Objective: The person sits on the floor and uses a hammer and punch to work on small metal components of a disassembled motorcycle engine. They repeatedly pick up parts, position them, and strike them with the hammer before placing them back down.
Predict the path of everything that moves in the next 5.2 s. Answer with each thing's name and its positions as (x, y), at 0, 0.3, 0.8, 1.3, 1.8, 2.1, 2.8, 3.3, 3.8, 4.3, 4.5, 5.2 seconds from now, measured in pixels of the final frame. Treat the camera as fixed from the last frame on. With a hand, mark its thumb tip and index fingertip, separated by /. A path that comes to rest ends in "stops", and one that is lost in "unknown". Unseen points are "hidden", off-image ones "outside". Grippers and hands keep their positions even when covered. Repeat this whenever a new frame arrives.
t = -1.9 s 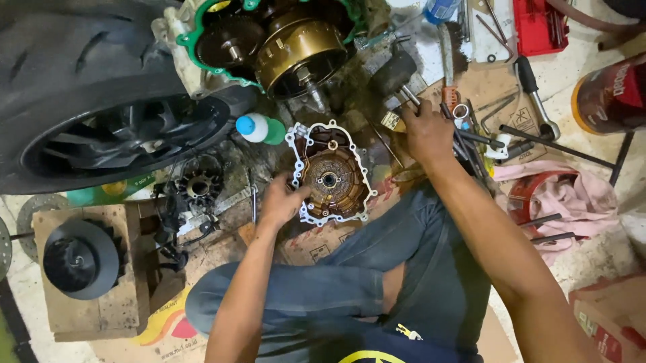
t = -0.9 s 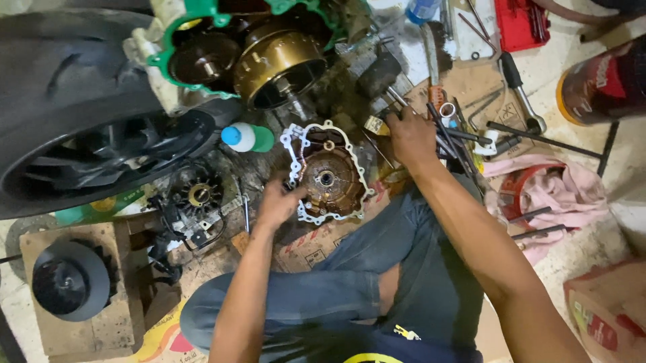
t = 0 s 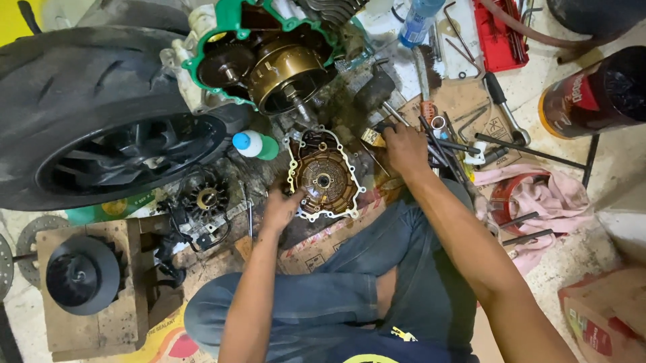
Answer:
left hand: (304, 189)/(292, 175) (304, 190)/(293, 181) (298, 186)/(284, 174) (248, 185)/(236, 173) (255, 190)/(248, 169) (240, 184)/(228, 173) (261, 178)/(248, 170) (241, 214)/(229, 187) (258, 196)/(243, 171) (260, 211)/(258, 211) (274, 200)/(269, 207) (283, 213)/(267, 220)
right hand: (393, 140)/(390, 136) (396, 135)/(394, 135) (397, 131)/(395, 130) (391, 144)/(401, 129) (399, 146)/(408, 132) (420, 146)/(427, 118) (410, 157)/(417, 140) (417, 149)/(423, 130) (323, 263)/(324, 251) (343, 270)/(353, 265) (345, 266)/(355, 262) (491, 144)/(493, 140)

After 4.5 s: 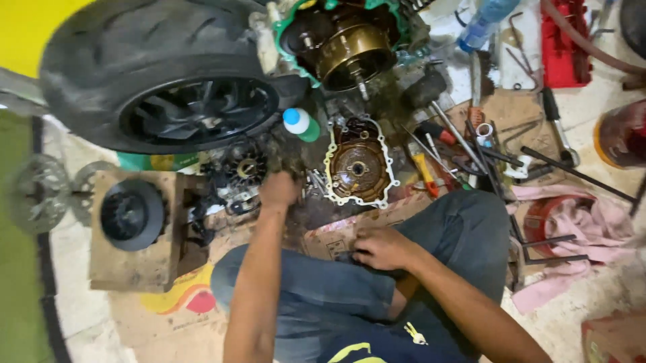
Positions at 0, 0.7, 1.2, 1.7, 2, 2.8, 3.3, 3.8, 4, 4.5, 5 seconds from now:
wire brush with orange handle: (477, 90) (477, 90) (513, 103) (584, 104) (560, 169) (387, 195) (402, 181) (378, 222) (403, 193) (416, 202) (415, 194)
long steel bolt: hidden hidden hidden hidden (336, 180) (335, 216) (332, 199) (336, 207) (339, 204) (338, 214) (351, 213)
left hand: (298, 182)/(291, 189) (302, 199)/(285, 203) (313, 200)/(301, 199) (347, 186)/(342, 180) (345, 182)/(349, 175) (346, 226)/(347, 210) (334, 212)/(338, 198) (349, 234)/(342, 205) (331, 224)/(339, 207) (339, 225)/(338, 211) (359, 232)/(355, 219)
right hand: (354, 254)/(364, 254) (517, 163)/(519, 160) (489, 142)/(503, 144) (560, 135)/(559, 135) (505, 195)/(508, 188) (401, 188)/(406, 176) (414, 161)/(420, 164) (388, 183)/(408, 194) (420, 173)/(435, 177) (425, 193)/(418, 178) (411, 188)/(414, 177)

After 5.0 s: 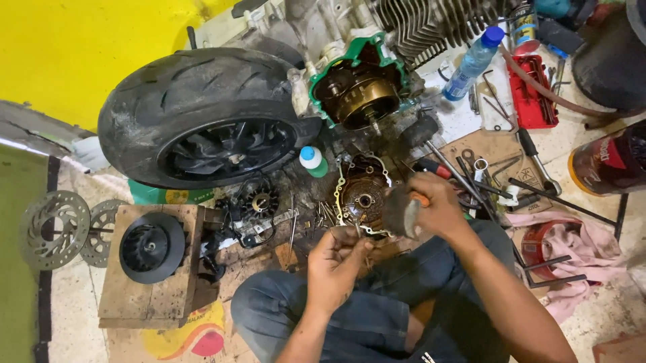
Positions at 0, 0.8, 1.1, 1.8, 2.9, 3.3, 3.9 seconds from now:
wire brush with orange handle: (410, 212) (413, 201) (395, 200) (389, 203) (396, 201) (395, 209) (381, 203)
long steel bolt: (357, 231) (359, 230) (360, 238) (364, 237) (361, 244) (347, 239) (353, 241)
left hand: (365, 247)/(361, 236) (364, 246)/(363, 244) (363, 253)/(367, 248) (364, 247)/(374, 242) (351, 248)/(365, 260) (341, 245)/(355, 253) (344, 249)/(359, 259)
right hand: (405, 210)/(406, 199) (421, 197)/(420, 191) (418, 199)/(413, 190) (407, 199)/(399, 195) (415, 205)/(411, 193) (407, 206)/(404, 199) (403, 199)/(401, 189)

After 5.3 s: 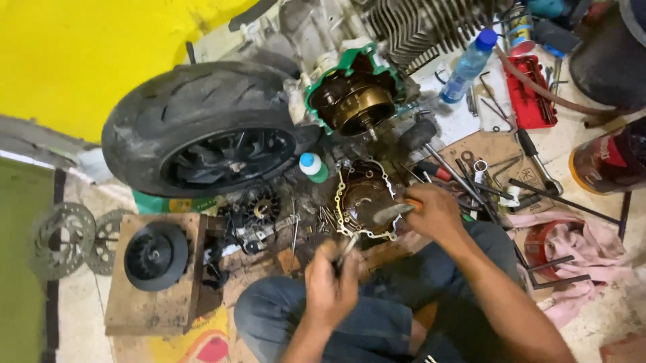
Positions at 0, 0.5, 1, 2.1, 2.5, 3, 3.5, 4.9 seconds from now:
wire brush with orange handle: (392, 212) (386, 234) (402, 214) (403, 232) (395, 248) (416, 202) (435, 229) (445, 223)
long steel bolt: (349, 246) (348, 243) (352, 240) (354, 240) (352, 260) (332, 224) hidden (355, 200)
left hand: (354, 257)/(346, 248) (347, 249)/(342, 259) (345, 243)/(341, 263) (353, 254)/(351, 249) (356, 265)/(361, 258) (342, 225)/(344, 235) (343, 209)/(341, 218) (321, 216)/(316, 220)
right hand: (411, 212)/(406, 200) (397, 221)/(397, 218) (414, 219)/(409, 207) (400, 209)/(410, 211) (398, 226)/(407, 223) (429, 218)/(425, 195) (401, 232)/(408, 235) (401, 229)/(410, 223)

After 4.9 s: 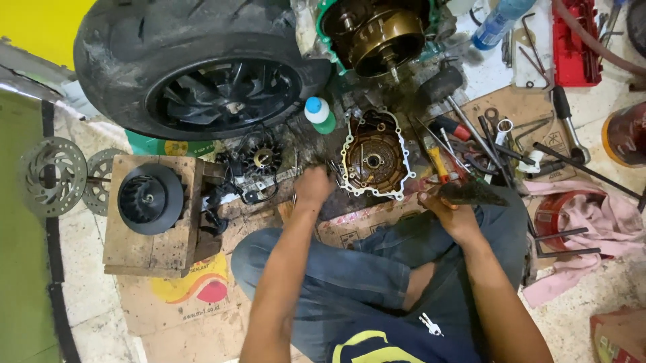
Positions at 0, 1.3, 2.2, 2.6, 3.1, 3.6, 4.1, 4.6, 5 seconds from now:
wire brush with orange handle: (465, 195) (446, 193) (429, 178) (432, 182) (429, 169) (441, 206) (433, 193) (438, 224) (434, 204)
long steel bolt: hidden (360, 209) (380, 211) (384, 216) (388, 212) (384, 211) (392, 248) (390, 219) (383, 219)
left hand: (330, 177)/(324, 181) (366, 222)/(373, 210) (373, 211)/(389, 192) (384, 226)/(398, 212) (388, 227)/(398, 219) (375, 225)/(383, 213) (386, 248)/(392, 247) (381, 229)/(388, 218) (385, 234)/(384, 225)
right hand: (416, 197)/(426, 191) (435, 205)/(434, 190) (440, 181)/(445, 175) (451, 180)/(452, 173) (447, 152)/(466, 169) (445, 173)/(465, 184) (461, 179)/(466, 178) (442, 188)/(459, 197) (443, 181)/(455, 186)

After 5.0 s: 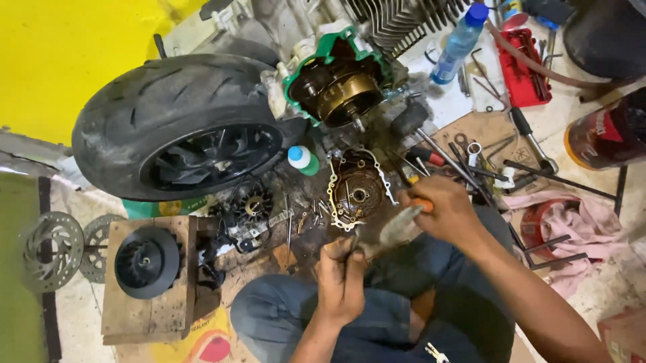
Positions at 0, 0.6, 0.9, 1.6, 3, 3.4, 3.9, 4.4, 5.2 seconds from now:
wire brush with orange handle: (401, 222) (395, 230) (397, 228) (400, 225) (411, 215) (436, 189) (455, 197) (459, 192) (456, 190)
long steel bolt: (354, 242) (344, 239) (344, 241) (361, 259) (353, 249) (324, 221) hidden hidden hidden
left hand: (357, 256)/(356, 247) (352, 257)/(349, 241) (350, 256)/(347, 246) (356, 264)/(356, 258) (351, 260)/(349, 253) (333, 221)/(328, 219) (339, 196)/(338, 196) (285, 220)/(285, 212) (304, 201)/(299, 196)
right hand: (405, 199)/(416, 203) (405, 193)/(418, 205) (407, 203)/(417, 205) (422, 211)/(422, 205) (419, 200)/(427, 198) (432, 200)/(433, 198) (414, 210)/(417, 216) (424, 212)/(424, 218) (418, 210)/(417, 216)

